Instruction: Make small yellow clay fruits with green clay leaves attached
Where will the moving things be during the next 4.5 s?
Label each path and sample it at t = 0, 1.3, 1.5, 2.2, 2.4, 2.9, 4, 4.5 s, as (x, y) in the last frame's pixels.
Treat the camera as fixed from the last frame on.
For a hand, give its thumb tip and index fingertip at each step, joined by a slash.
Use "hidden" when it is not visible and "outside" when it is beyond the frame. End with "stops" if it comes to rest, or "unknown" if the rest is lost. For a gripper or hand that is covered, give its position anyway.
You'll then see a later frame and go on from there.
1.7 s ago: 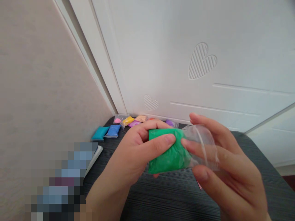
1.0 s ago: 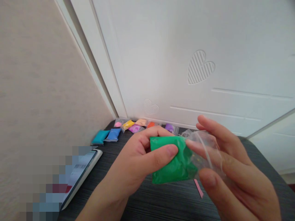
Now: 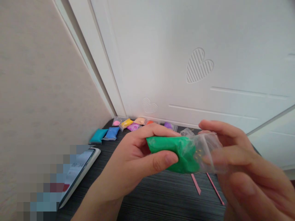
zip bag of green clay: (185, 153) (179, 160) (179, 159) (178, 158) (179, 159) (177, 157) (174, 150) (166, 141)
left hand: (175, 157)/(179, 139) (171, 145)/(171, 143) (175, 139)/(173, 141) (174, 140)/(174, 142) (176, 141)/(175, 144) (174, 140)/(174, 141) (172, 137)/(173, 138) (160, 129)/(163, 129)
right hand: (232, 171)/(208, 169) (199, 167)/(187, 163) (199, 164)/(184, 160) (198, 163)/(185, 157) (198, 163)/(184, 160) (196, 158)/(184, 153) (195, 152)/(184, 147) (223, 141)/(216, 136)

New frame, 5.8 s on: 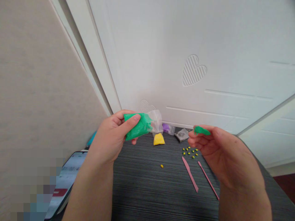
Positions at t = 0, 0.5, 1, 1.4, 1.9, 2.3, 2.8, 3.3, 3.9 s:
zip bag of green clay: (143, 124) (138, 124) (141, 124) (142, 124) (143, 124) (146, 125) (147, 125) (153, 130) (169, 133)
small piece of green clay: (201, 131) (203, 136) (204, 138) (185, 146) (175, 153) (171, 156) (167, 158) (171, 159) (171, 159)
left hand: (140, 118)/(141, 120) (135, 117)/(136, 117) (138, 118)/(139, 118) (139, 119)/(140, 118) (140, 118)/(141, 118) (143, 119)/(144, 119) (144, 120)/(145, 119) (151, 124)/(153, 123) (169, 132)/(169, 125)
right hand: (212, 131)/(200, 129) (205, 137)/(207, 139) (206, 138)/(206, 129) (181, 150)/(180, 148) (172, 149)/(168, 152) (164, 155)/(171, 157) (163, 155)/(171, 159) (180, 141)/(179, 146) (182, 138)/(180, 134)

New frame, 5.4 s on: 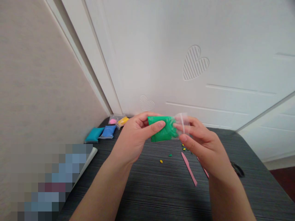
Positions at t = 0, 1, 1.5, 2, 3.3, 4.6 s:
zip bag of green clay: (168, 128) (173, 132) (176, 127) (175, 134) (173, 133) (172, 133)
left hand: (164, 122)/(165, 118) (169, 120)/(171, 126) (170, 132)/(168, 122) (167, 136)/(171, 122) (167, 131)/(170, 132) (165, 130)/(168, 130)
right hand: (181, 137)/(174, 125) (181, 148)/(174, 139) (194, 130)/(196, 127) (187, 131)/(189, 125) (185, 133)/(181, 132) (184, 133)/(181, 133)

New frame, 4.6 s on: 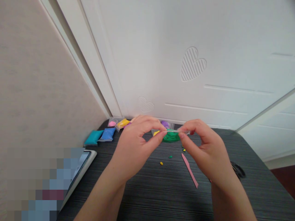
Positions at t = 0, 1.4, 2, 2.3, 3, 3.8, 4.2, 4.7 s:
zip bag of green clay: (171, 136) (170, 139) (170, 144) (156, 142) (144, 137) stops
left hand: (164, 133)/(167, 132) (168, 137)/(171, 137) (166, 135)/(166, 139) (150, 134)/(150, 137) (141, 136)/(140, 130) (157, 151)/(161, 147) (159, 154)/(162, 151) (156, 152)/(160, 145)
right hand: (183, 135)/(180, 135) (180, 137)/(176, 137) (185, 139)/(179, 143) (193, 136)/(183, 127) (172, 158)/(170, 159) (177, 155)/(173, 154) (174, 158)/(173, 159) (174, 157)/(173, 159)

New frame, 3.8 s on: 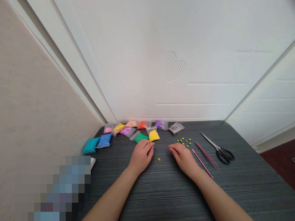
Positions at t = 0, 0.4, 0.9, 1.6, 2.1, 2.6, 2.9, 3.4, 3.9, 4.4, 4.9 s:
right hand: (172, 149)/(168, 148) (169, 152)/(168, 153) (169, 151)/(168, 153) (168, 154)/(171, 153) (167, 155)/(167, 155) (170, 152)/(165, 150) (168, 155)/(168, 155) (168, 154)/(167, 154) (170, 152)/(165, 152) stops

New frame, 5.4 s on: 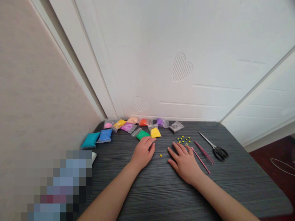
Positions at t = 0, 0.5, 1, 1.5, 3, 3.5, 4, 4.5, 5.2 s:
right hand: (170, 160)/(168, 149) (170, 167)/(169, 153) (168, 165)/(168, 151) (170, 169)/(169, 152) (165, 161)/(166, 147) (169, 163)/(169, 148) (170, 161)/(170, 148) (177, 170)/(174, 155) (169, 165)/(167, 150)

